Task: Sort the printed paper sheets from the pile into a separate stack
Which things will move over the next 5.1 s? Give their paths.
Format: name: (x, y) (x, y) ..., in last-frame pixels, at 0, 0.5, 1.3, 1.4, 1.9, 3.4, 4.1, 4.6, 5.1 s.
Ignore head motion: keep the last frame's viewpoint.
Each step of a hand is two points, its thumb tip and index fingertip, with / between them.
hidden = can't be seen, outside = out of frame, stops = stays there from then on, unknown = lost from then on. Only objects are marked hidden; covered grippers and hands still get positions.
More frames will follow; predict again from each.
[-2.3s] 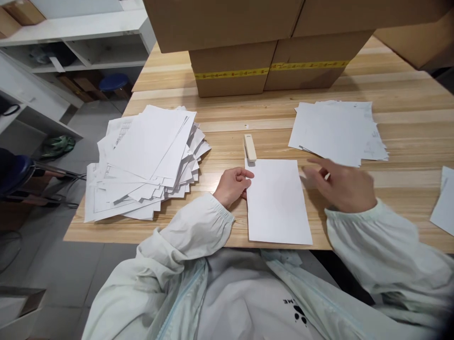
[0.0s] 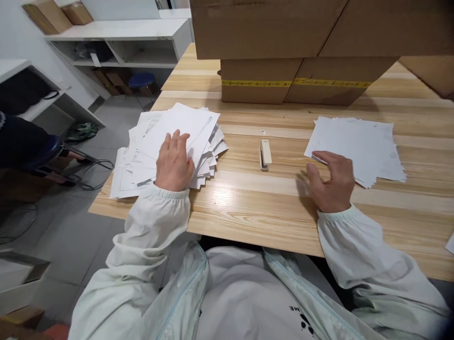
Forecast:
white paper sheet: (180, 130) (174, 133) (279, 190) (282, 198) (279, 198) (287, 197) (371, 177) (321, 172) (280, 168)
white paper sheet: hidden hidden hidden hidden hidden (278, 164) (262, 175) (259, 179) hidden
left hand: (189, 158)/(191, 136) (175, 155)/(181, 141) (260, 176)/(245, 153) (255, 169)/(235, 148) (259, 182)/(241, 159) (241, 159)/(244, 156) (241, 162)/(243, 162) (244, 163)/(246, 167) (251, 164)/(257, 163)
right hand: (310, 166)/(309, 151) (297, 171)/(294, 162) (288, 179)/(282, 171) (289, 180)/(282, 172) (293, 173)/(282, 175) (289, 189)/(287, 188) (344, 169)/(328, 173) unknown

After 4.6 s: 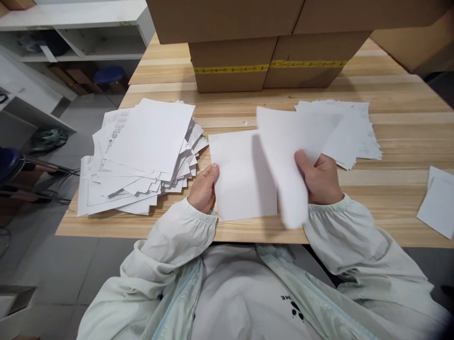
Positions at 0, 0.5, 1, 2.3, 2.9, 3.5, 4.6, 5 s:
white paper sheet: (299, 163) (258, 163) (266, 168) (277, 204) (276, 193) (269, 202) (319, 142) (331, 129)
left hand: (223, 161)/(228, 163) (227, 162)/(236, 160) (233, 161)/(238, 158) (247, 180)/(240, 178) (247, 180)/(244, 172) (247, 178)/(243, 171) (244, 174)/(240, 168) (241, 173)/(241, 168)

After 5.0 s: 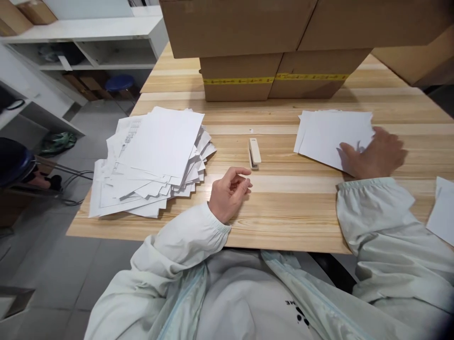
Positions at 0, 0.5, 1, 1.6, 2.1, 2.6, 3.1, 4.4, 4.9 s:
paper sheet with printed table: (163, 143) (163, 143) (162, 144) (159, 134) (151, 133) (155, 139) (155, 139) (261, 181) (263, 181)
left hand: (249, 179)/(249, 174) (181, 181)/(172, 163) (171, 181)/(170, 161) (142, 158)/(146, 160) (138, 166)/(152, 155) (168, 177)/(165, 164) (164, 176)/(166, 169) (213, 146)/(228, 136) (239, 167)/(242, 162)
right hand: (339, 143)/(366, 132) (258, 180)/(253, 171) (257, 182)/(251, 177) (259, 181)/(252, 177) (180, 174)/(173, 177) (173, 170)/(167, 160) (176, 168)/(169, 158) (287, 158)/(275, 159) (287, 159)/(274, 161)

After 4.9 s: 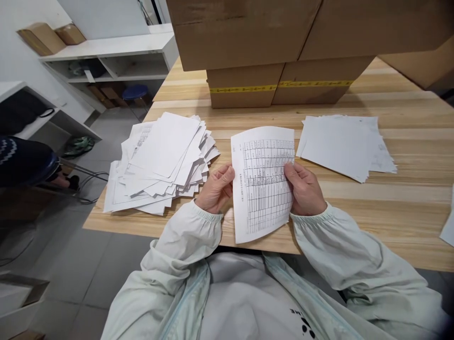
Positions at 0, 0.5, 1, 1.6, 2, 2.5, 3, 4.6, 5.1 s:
paper sheet with printed table: (262, 182) (252, 189) (251, 192) (247, 217) (241, 221) (240, 221) (240, 221) (279, 183) (385, 152)
white paper sheet with oval stamp: hidden hidden hidden hidden hidden hidden hidden (245, 169) (246, 191)
left hand: (238, 168)/(243, 164) (239, 188)/(215, 155) (235, 184)/(216, 158) (250, 190)/(238, 186) (248, 189)/(234, 186) (247, 189)/(236, 185) (245, 188)/(238, 184) (215, 178)/(206, 165) (224, 176)/(232, 173)
right hand: (286, 162)/(274, 164) (265, 179)/(264, 166) (267, 180)/(275, 155) (255, 193)/(247, 180) (243, 208)/(238, 186) (243, 209)/(238, 185) (244, 206)/(241, 183) (290, 166)/(287, 166) (334, 153)/(294, 158)

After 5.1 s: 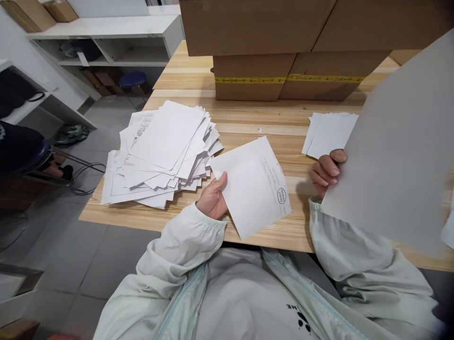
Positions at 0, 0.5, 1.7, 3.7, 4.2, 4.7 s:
paper sheet with printed table: (397, 151) (294, 176) (288, 216) hidden (343, 142) (349, 142)
left hand: (230, 170)/(237, 168) (230, 170)/(238, 168) (258, 194)/(255, 183) (186, 165)/(182, 155) (171, 169)/(165, 155) (163, 168)/(165, 162)
right hand: (343, 151)/(301, 154) (298, 163)/(300, 181) (301, 189)/(301, 175) unknown

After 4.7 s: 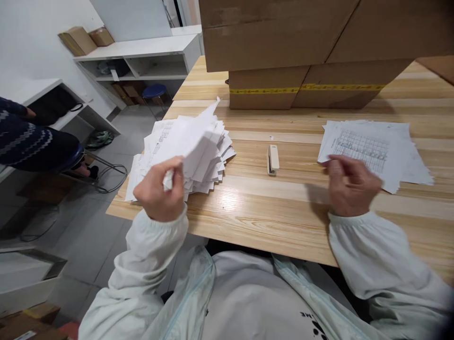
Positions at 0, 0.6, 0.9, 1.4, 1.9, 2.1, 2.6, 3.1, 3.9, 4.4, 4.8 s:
white paper sheet with oval stamp: (193, 142) (240, 193) (244, 191) (259, 191) (267, 201) (268, 201) (281, 193) (383, 190) (298, 190) (294, 203) (291, 186)
white paper sheet with torn corner: hidden hidden hidden (291, 153) (301, 158) (300, 158) (268, 164) (262, 186) hidden hidden hidden
left hand: (183, 170)/(184, 164) (266, 200)/(253, 195) (262, 194)/(253, 194) (245, 183)/(228, 162) (252, 194)/(244, 177) (252, 194)/(244, 178) (230, 174)/(249, 175) (238, 181)/(243, 180) (276, 192)/(273, 189) (290, 196)/(281, 188) (276, 187)/(267, 184)
right hand: (331, 163)/(323, 157) (263, 216)/(252, 187) (263, 211)/(251, 191) (282, 189)/(274, 183) (292, 182)/(304, 158) (291, 183)/(297, 166) (285, 192)/(283, 188) (303, 175)/(304, 193) (300, 193)/(317, 185) (300, 196)/(309, 197) (287, 193)/(293, 188)

